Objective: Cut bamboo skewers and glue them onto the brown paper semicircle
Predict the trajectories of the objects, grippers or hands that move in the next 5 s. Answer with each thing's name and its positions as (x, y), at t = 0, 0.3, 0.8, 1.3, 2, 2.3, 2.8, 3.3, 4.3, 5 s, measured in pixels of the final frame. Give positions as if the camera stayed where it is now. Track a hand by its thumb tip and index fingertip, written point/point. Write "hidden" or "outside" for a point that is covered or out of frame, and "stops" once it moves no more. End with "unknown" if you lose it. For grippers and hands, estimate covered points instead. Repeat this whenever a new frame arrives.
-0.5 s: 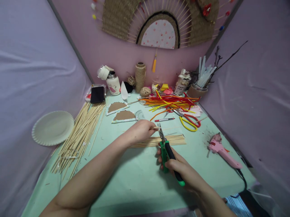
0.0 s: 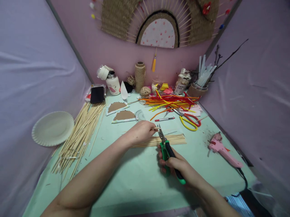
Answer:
green and black pruning shears: (166, 148) (165, 147) (172, 140) (188, 119) (191, 120) (177, 128) (165, 138) (164, 139) stops
small bunch of bamboo skewers: (153, 129) (152, 130) (149, 129) (153, 131) (150, 124) (138, 112) (142, 119) (147, 123) stops
left hand: (155, 130)/(155, 135) (152, 131)/(151, 137) (148, 129)/(148, 133) (152, 132)/(151, 137) (150, 126)/(150, 129) (141, 115)/(142, 116) (147, 121)/(150, 121) (150, 125)/(154, 125) (151, 126)/(154, 127) (152, 126)/(153, 129)
right hand: (165, 162)/(159, 148) (164, 161)/(159, 151) (171, 155)/(165, 141) (186, 128)/(179, 116) (189, 131)/(181, 115) (182, 145)/(168, 128) (168, 153)/(157, 140) (168, 154)/(158, 141) stops

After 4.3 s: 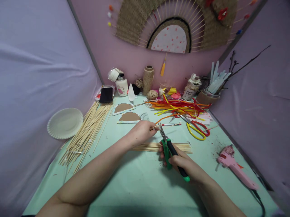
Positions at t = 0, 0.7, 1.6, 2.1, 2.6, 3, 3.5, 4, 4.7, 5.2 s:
green and black pruning shears: (167, 145) (167, 146) (167, 146) (168, 151) (171, 154) (193, 127) (194, 130) (170, 146) (169, 147) (168, 147)
small bunch of bamboo skewers: (153, 128) (153, 128) (153, 129) (156, 133) (156, 136) (157, 137) (157, 138) (142, 116) (152, 127) (152, 128)
left hand: (156, 130)/(159, 132) (156, 130)/(157, 133) (155, 131)/(157, 135) (157, 134)/(156, 139) (153, 136)/(155, 137) (155, 137)/(154, 141) (155, 138)/(154, 141) (147, 121)/(149, 123) (155, 131)/(159, 133) (155, 131)/(159, 133)
right hand: (169, 161)/(161, 148) (169, 160)/(160, 147) (168, 160)/(161, 149) (167, 162)/(163, 154) (168, 164)/(165, 154) (191, 136)/(187, 122) (195, 142)/(187, 129) (176, 166)/(163, 148) (171, 163)/(161, 148) (170, 163)/(160, 147)

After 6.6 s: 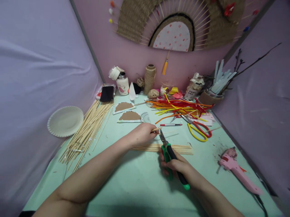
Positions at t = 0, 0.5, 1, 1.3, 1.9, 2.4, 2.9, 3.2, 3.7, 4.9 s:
green and black pruning shears: (167, 151) (166, 152) (166, 150) (177, 141) (189, 139) (171, 147) stops
small bunch of bamboo skewers: (154, 131) (153, 134) (152, 133) (154, 132) (157, 139) (146, 119) (152, 126) (152, 127) (153, 128) (155, 129)
left hand: (155, 133)/(156, 138) (152, 136)/(151, 141) (149, 135)/(149, 138) (154, 134)/(152, 137) (156, 140)/(155, 143) (151, 124)/(153, 124) (156, 130)/(159, 130) (157, 131)/(161, 131) (157, 132)/(162, 132) (156, 132)/(161, 134)
right hand: (167, 164)/(161, 153) (166, 166)/(160, 154) (166, 162)/(161, 151) (176, 151)/(172, 141) (187, 150)/(181, 135) (173, 164)/(162, 146) (171, 163)/(163, 148) stops

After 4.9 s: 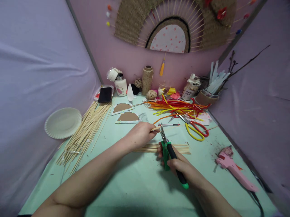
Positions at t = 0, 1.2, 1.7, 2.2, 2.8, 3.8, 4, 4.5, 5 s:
green and black pruning shears: (167, 148) (167, 150) (174, 141) (190, 137) (175, 144) (167, 149) stops
small bunch of bamboo skewers: (153, 130) (155, 133) (155, 131) (157, 140) (145, 119) (151, 128) (151, 129) stops
left hand: (154, 132)/(159, 134) (154, 135)/(155, 140) (153, 132)/(153, 136) (155, 142)/(154, 145) (147, 123)/(149, 125) (154, 132)/(158, 133) (154, 133)/(157, 134) (154, 133)/(155, 137) (154, 133)/(155, 137)
right hand: (168, 163)/(160, 150) (166, 161)/(162, 154) (173, 151)/(168, 141) (188, 146)/(181, 132) (177, 159)/(166, 141) (168, 165)/(158, 149) stops

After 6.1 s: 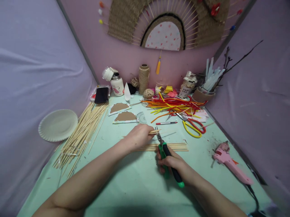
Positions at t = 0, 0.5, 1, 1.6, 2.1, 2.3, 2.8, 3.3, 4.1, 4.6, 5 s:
green and black pruning shears: (164, 149) (163, 151) (167, 142) (197, 133) (192, 134) (186, 136) (167, 147) stops
small bunch of bamboo skewers: (151, 132) (152, 135) (149, 129) (153, 138) (153, 140) (149, 129) (142, 120) (147, 127) (149, 129) stops
left hand: (151, 135)/(151, 139) (149, 136)/(149, 139) (145, 131)/(146, 134) (151, 140)/(151, 143) (150, 141)/(151, 143) (147, 133)/(147, 136) (147, 126)/(151, 123) (149, 133)/(157, 131) (150, 133)/(152, 136) (149, 133)/(149, 137) (148, 133)/(149, 137)
right hand: (161, 161)/(158, 153) (161, 161)/(158, 153) (165, 152)/(161, 142) (194, 142)/(187, 121) (187, 147)/(181, 127) (185, 153)/(174, 132) (168, 163)/(157, 147) (167, 162)/(158, 148) (166, 162)/(157, 147) (165, 161)/(157, 149) (165, 160)/(160, 153)

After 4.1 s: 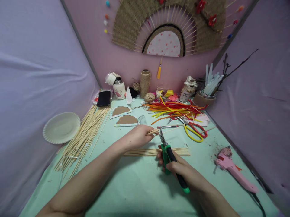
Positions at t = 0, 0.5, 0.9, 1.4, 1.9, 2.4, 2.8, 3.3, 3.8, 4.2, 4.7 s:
green and black pruning shears: (167, 151) (166, 151) (166, 151) (166, 156) (188, 134) (189, 137) (176, 146) (167, 154) stops
small bunch of bamboo skewers: (150, 133) (151, 133) (151, 134) (153, 138) (155, 140) (156, 144) (144, 123) (144, 124) (144, 124) (144, 124) (148, 129)
left hand: (151, 136)/(153, 140) (150, 136)/(150, 140) (149, 137)/(150, 141) (149, 139)/(149, 143) (153, 142)/(153, 145) (153, 144)/(153, 146) (147, 128)/(149, 129) (148, 129)/(150, 129) (147, 128)/(149, 130) (146, 128)/(149, 130) (152, 133)/(157, 133)
right hand: (167, 166)/(158, 151) (166, 165)/(158, 153) (166, 165)/(161, 157) (163, 167)/(161, 159) (186, 141)/(182, 133) (190, 147)/(182, 137) (178, 163)/(166, 148) (170, 171)/(160, 157) stops

